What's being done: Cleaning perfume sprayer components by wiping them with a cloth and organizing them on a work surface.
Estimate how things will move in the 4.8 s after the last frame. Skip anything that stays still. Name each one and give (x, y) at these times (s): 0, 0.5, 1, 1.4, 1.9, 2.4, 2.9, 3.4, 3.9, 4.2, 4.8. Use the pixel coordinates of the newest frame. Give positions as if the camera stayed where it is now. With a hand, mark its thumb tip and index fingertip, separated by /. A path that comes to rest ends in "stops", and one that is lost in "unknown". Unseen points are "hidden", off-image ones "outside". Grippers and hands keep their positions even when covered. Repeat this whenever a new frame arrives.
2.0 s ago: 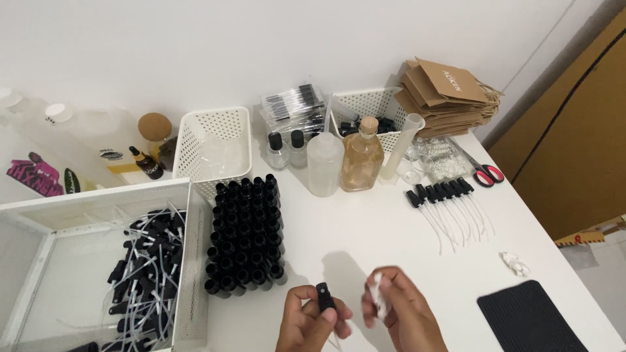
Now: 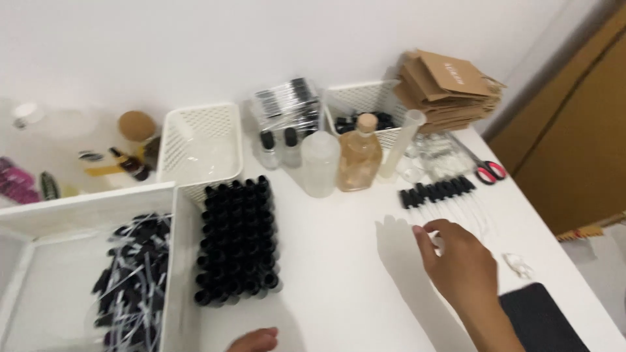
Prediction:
crumpled white wiping tissue: (437, 242) (438, 270) (439, 282) (417, 291) (361, 318) (352, 314) (343, 326) (343, 322) (341, 304) (344, 312) (367, 298)
black sprayer with dip tube: hidden hidden (103, 270) outside (309, 324) (308, 324) (300, 331) (304, 329) (290, 317) (299, 316) (320, 305)
left hand: outside/(273, 341) (78, 292)/(79, 273) (114, 277)/(106, 276) (19, 278)/(23, 266) (351, 332)/(324, 315) (340, 326)/(318, 327) (331, 329)/(313, 333) (336, 335)/(317, 332) (330, 317)/(303, 318) (339, 321)/(312, 320) (322, 297)/(336, 300)
right hand: (418, 232)/(423, 236) (412, 254)/(418, 255) (414, 268)/(419, 262) (415, 291)/(411, 263) (372, 326)/(356, 280) (358, 328)/(357, 309) (370, 313)/(355, 308) (352, 330)/(350, 304) (397, 297)/(394, 284) (385, 296)/(348, 285) (360, 309)/(351, 290)

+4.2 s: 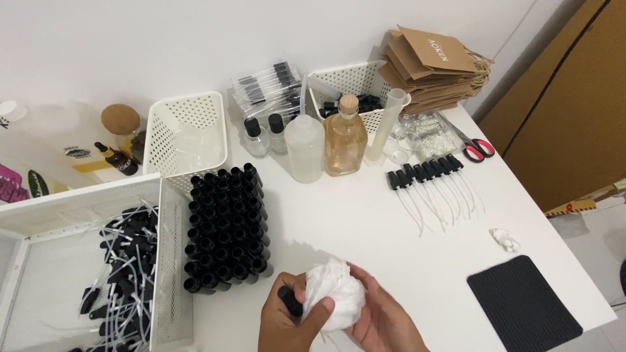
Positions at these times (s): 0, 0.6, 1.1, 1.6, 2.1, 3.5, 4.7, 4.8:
crumpled white wiping tissue: (334, 294) (356, 280) (346, 326) (351, 332) (360, 325) (386, 290) (398, 261) (402, 262)
black sprayer with dip tube: (290, 300) (307, 284) (323, 278) (287, 264) (300, 271) (354, 305) (357, 312) (358, 310)
left hand: (329, 303)/(301, 303) (308, 280)/(323, 283) (337, 288)/(343, 289) (293, 263)/(303, 263) (303, 278)/(328, 276) (358, 310)/(347, 287) (372, 314)/(374, 323) (374, 313)/(378, 320)
right hand: (373, 277)/(338, 269) (348, 290)/(340, 273) (343, 303)/(329, 317) (360, 317)/(337, 320) (355, 308)/(336, 314) (384, 291)/(365, 283) (414, 260)/(397, 232) (415, 260)/(400, 231)

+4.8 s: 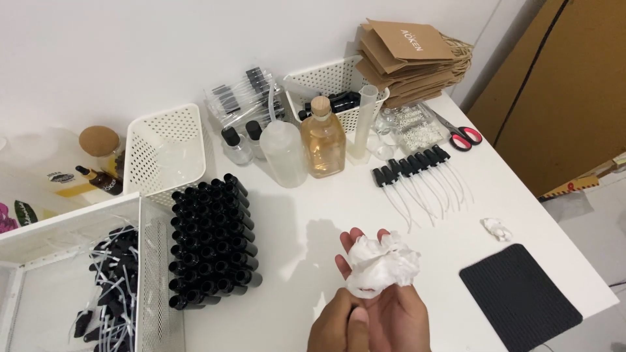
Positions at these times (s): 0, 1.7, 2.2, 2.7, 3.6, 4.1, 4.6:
crumpled white wiping tissue: (381, 264) (482, 173) hidden hidden (322, 324) (364, 336) (407, 294)
black sprayer with dip tube: (352, 312) (452, 152) stops
black sprayer with dip tube: hidden hidden hidden (31, 308) (303, 315) (264, 303) (260, 303)
right hand: (393, 262)/(379, 233) (479, 163)/(481, 166) unknown

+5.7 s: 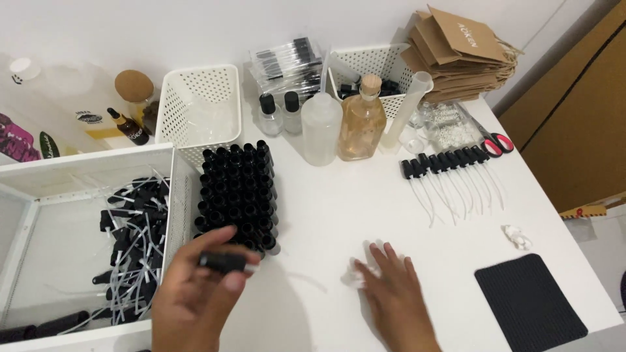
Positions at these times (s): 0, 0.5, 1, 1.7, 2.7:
crumpled white wiping tissue: (358, 280) (386, 290) (413, 300) (484, 193) (338, 308)
black sprayer with dip tube: (224, 262) (228, 301) (304, 266) hidden (293, 278)
left hand: (244, 273)/(231, 237) (228, 307)/(227, 296) (311, 283)/(304, 260) (434, 244)/(434, 263) (294, 291)/(310, 274)

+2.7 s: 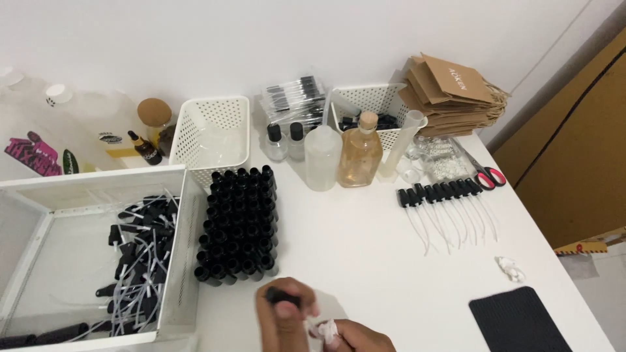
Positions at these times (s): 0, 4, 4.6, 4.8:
crumpled white wiping tissue: (326, 331) (487, 242) (443, 292) (439, 297)
black sprayer with dip tube: (283, 297) (485, 232) stops
black sprayer with dip tube: hidden hidden (125, 228) (94, 224)
left hand: (282, 310)/(299, 295) (117, 304)/(118, 284) (123, 237)/(123, 233) (100, 234)/(98, 226)
right hand: (326, 336)/(315, 335) (479, 242)/(475, 232) (447, 287)/(428, 278) (443, 294)/(425, 282)

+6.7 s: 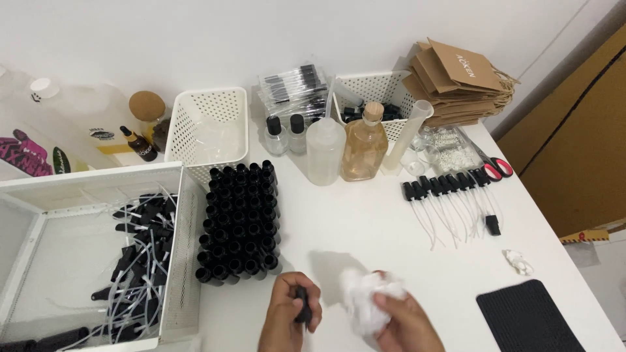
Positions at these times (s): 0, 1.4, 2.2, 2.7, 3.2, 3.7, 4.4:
crumpled white wiping tissue: (369, 299) (407, 286) (399, 285) (372, 292) (364, 295) (361, 323) (380, 273)
black sprayer with dip tube: (302, 305) (302, 280) (361, 308) (365, 299) (353, 299) (354, 304) (356, 311)
left hand: (306, 310)/(312, 290) (325, 288)/(300, 266) (385, 324)/(362, 300) (362, 297)/(358, 291) (352, 303)/(348, 290) (343, 321)/(346, 320) (362, 322)/(354, 305)
right hand: (378, 296)/(376, 274) (415, 287)/(401, 277) (406, 287)/(395, 276) (374, 302)/(371, 297) (363, 305)/(358, 286) (367, 328)/(361, 319) (391, 276)/(370, 267)

